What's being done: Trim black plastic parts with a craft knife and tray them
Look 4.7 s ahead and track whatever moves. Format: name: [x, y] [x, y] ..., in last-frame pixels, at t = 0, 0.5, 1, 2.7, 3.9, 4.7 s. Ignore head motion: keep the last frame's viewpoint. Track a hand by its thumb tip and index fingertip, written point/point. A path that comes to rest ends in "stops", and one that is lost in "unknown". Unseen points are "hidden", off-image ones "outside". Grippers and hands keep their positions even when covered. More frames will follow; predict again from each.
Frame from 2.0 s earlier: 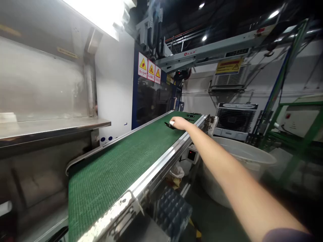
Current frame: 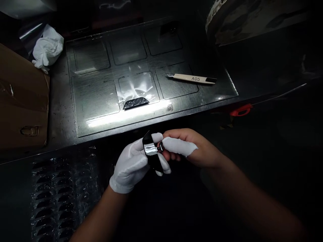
black plastic part: [152, 152] [143, 159] [144, 156] [127, 144] [129, 166] [135, 158]
beige craft knife marked A05: [192, 79] [192, 79] [192, 79] [187, 81] [152, 153] [156, 156]
left hand: [146, 153]/[161, 136] [129, 149]/[157, 141] [137, 160]/[150, 141] [126, 138]/[133, 127] [121, 164]/[139, 146] [128, 156]/[145, 141]
right hand: [159, 142]/[165, 155] [161, 153]/[148, 152] [151, 154]/[153, 150] [205, 84]/[187, 74] [155, 179]/[150, 158] [145, 189]/[159, 160]

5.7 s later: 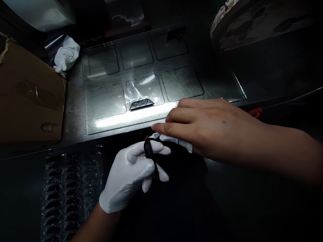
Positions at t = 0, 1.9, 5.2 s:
black plastic part: [150, 157] [123, 146] hidden
beige craft knife marked A05: [161, 136] [157, 142] [214, 77]
left hand: [158, 157]/[164, 148] [126, 145]/[124, 134] unknown
right hand: [179, 127]/[157, 129] [173, 140]/[158, 141] unknown

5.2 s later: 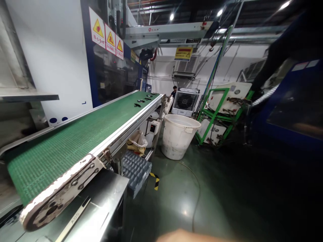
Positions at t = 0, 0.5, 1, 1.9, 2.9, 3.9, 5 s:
beige craft knife marked A05: [73, 219] [73, 219] [73, 219] [73, 219] [73, 219] [69, 228] outside
orange air blow gun: hidden [164, 233] [125, 209] [120, 212] stops

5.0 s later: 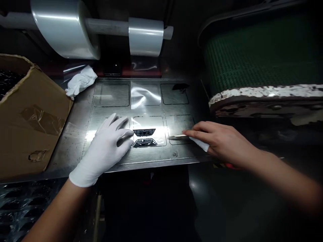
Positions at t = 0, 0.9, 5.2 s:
black plastic part: [145, 143] [131, 187] hidden
beige craft knife marked A05: [186, 136] [203, 129] [203, 129]
left hand: [133, 140]/[133, 136] [126, 182]/[135, 182] unknown
right hand: [211, 140]/[185, 133] [151, 201]/[144, 180] outside

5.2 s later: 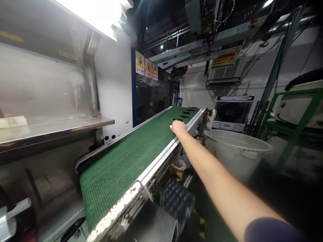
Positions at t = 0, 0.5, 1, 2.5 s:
black plastic part: [177, 121] [168, 121] hidden hidden
right hand: [170, 128]/[174, 126] [164, 123]/[168, 123] unknown

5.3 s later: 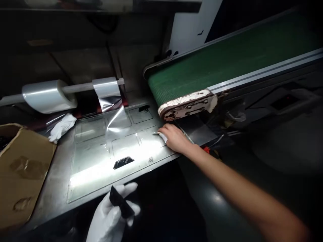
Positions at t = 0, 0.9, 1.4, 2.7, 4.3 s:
black plastic part: hidden [106, 226] [110, 220] [131, 208] [109, 206]
beige craft knife marked A05: [163, 134] [127, 209] [129, 207] [144, 184] [130, 200]
right hand: [169, 136]/[159, 131] outside/[124, 222] outside/[132, 214] [155, 186]/[138, 180] [147, 190]/[138, 193]

